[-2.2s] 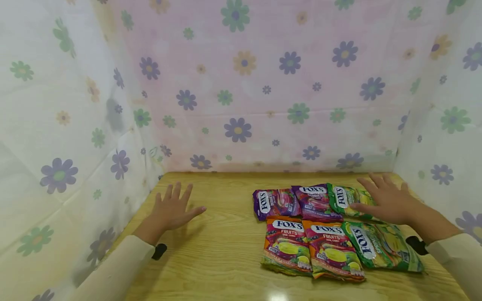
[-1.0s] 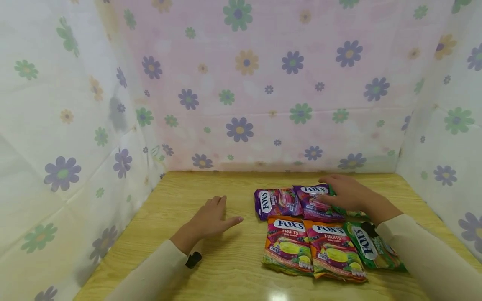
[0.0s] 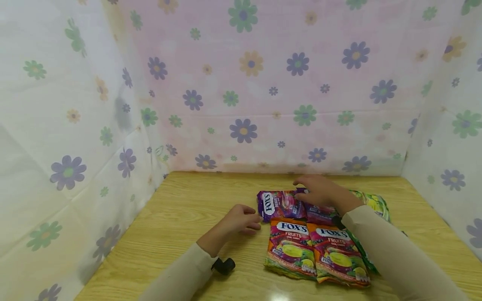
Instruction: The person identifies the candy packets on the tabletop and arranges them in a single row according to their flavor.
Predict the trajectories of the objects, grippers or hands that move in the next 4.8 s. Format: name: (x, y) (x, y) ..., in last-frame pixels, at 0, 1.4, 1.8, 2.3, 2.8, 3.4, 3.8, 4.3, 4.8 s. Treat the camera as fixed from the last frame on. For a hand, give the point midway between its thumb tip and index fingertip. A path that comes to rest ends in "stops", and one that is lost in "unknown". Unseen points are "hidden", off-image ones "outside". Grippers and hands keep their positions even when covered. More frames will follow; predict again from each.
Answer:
purple Fox's berries candy packet: (280, 205) (281, 204) (280, 201) (278, 196) (271, 190) (261, 181) (252, 176) (242, 172) (231, 174)
left hand: (254, 215) (260, 211) (258, 208) (255, 204) (248, 195) (235, 181) (228, 173) (219, 167) (210, 173)
right hand: (289, 191) (279, 193) (280, 190) (278, 184) (275, 181) (270, 175) (262, 172) (253, 171) (238, 178)

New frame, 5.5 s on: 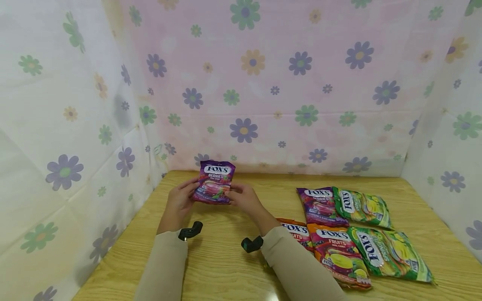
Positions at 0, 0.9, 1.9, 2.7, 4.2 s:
purple Fox's berries candy packet: (214, 182) (197, 188) (193, 194) stops
left hand: (193, 179) (177, 186) (170, 192) (160, 189) (193, 166)
right hand: (222, 188) (206, 194) (200, 203) (202, 203) (258, 183)

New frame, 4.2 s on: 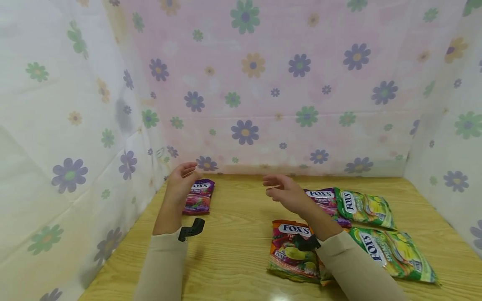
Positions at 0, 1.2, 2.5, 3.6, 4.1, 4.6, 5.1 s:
purple Fox's berries candy packet: (325, 205) (325, 205) (313, 207) (312, 205) (311, 205) (309, 203) (305, 195)
left hand: (194, 168) (271, 170) (288, 196) (288, 196) (288, 195) (288, 193) (283, 187)
right hand: (259, 184) (310, 183) (300, 196) (317, 200) (316, 197) (313, 193) (310, 185)

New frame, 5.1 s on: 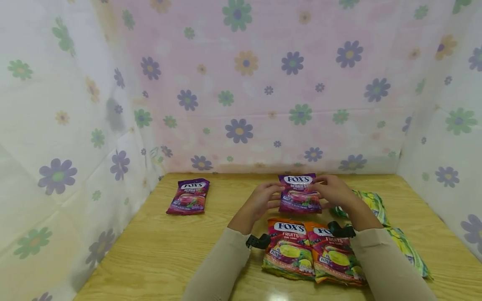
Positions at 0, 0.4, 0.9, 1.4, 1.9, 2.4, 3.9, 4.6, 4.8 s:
purple Fox's berries candy packet: (300, 193) (296, 187) (290, 185) (274, 184) (257, 184) (241, 186) (221, 196) (215, 196) (215, 196)
left hand: (277, 186) (275, 180) (271, 178) (254, 176) (236, 176) (221, 176) (202, 185) stops
right hand: (304, 184) (303, 179) (298, 177) (281, 176) (265, 177) (249, 180) (226, 190) (217, 192) (216, 192)

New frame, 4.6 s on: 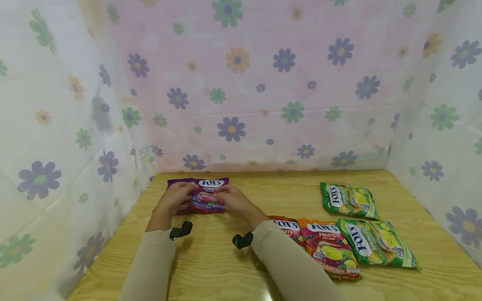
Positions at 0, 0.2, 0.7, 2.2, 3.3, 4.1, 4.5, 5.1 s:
orange Fox's fruits candy packet: (288, 230) (288, 230) (288, 230) (288, 230) (288, 230) (280, 245) (272, 242) (263, 236)
left hand: (192, 185) (192, 185) (192, 190) (209, 190) (251, 210) (255, 231) (252, 229) (246, 237)
right hand: (210, 192) (209, 192) (212, 198) (220, 192) (284, 211) (279, 224) (274, 221) (279, 221)

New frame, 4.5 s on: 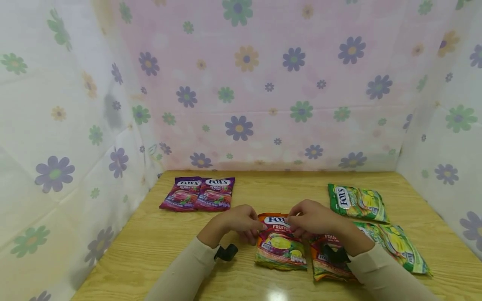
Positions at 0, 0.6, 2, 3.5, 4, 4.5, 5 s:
orange Fox's fruits candy packet: (282, 242) (272, 236) (273, 225) (273, 188) (262, 170) (255, 168) (248, 175)
left hand: (258, 229) (252, 236) (255, 223) (249, 188) (241, 171) (235, 168) (231, 175)
right hand: (280, 221) (285, 221) (282, 216) (281, 183) (274, 164) (267, 166) (262, 176)

